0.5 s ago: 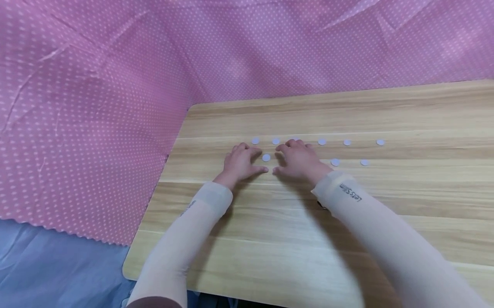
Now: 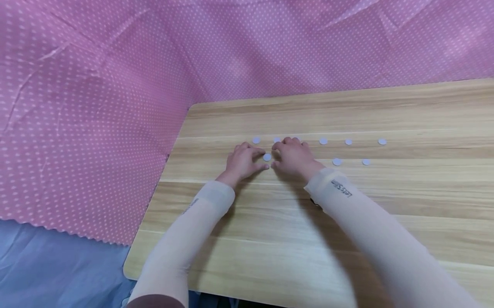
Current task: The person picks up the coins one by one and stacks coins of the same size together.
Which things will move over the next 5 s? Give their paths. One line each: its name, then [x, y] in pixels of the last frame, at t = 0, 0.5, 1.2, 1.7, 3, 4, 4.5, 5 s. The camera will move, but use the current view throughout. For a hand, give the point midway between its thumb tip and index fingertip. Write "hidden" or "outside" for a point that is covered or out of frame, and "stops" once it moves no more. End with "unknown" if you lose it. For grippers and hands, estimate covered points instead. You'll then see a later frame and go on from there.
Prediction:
silver coin: [267, 157] [267, 158] [269, 161] [272, 165] [275, 177] [283, 183] stops
left hand: [264, 158] [264, 158] [266, 160] [268, 165] [270, 177] [279, 182] [278, 178] [255, 152]
right hand: [268, 157] [267, 158] [268, 160] [270, 164] [274, 178] [283, 183] stops

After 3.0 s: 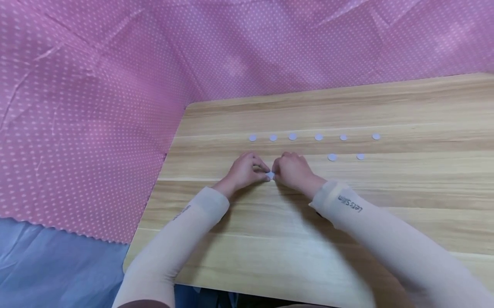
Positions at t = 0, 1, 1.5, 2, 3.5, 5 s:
silver coin: [271, 175] [279, 180] stops
silver coin: [252, 138] [252, 138] [252, 138] [252, 138] [254, 139] [265, 157]
left hand: [266, 174] [275, 179] [274, 175] [251, 150] [251, 139] [263, 158]
right hand: [270, 176] [279, 179] stops

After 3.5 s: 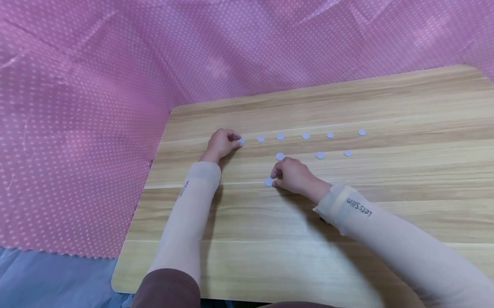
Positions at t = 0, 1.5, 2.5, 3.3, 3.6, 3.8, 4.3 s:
silver coin: [240, 141] [252, 159] [264, 174] [269, 179] stops
left hand: [238, 141] [250, 160] [261, 175] [266, 180] stops

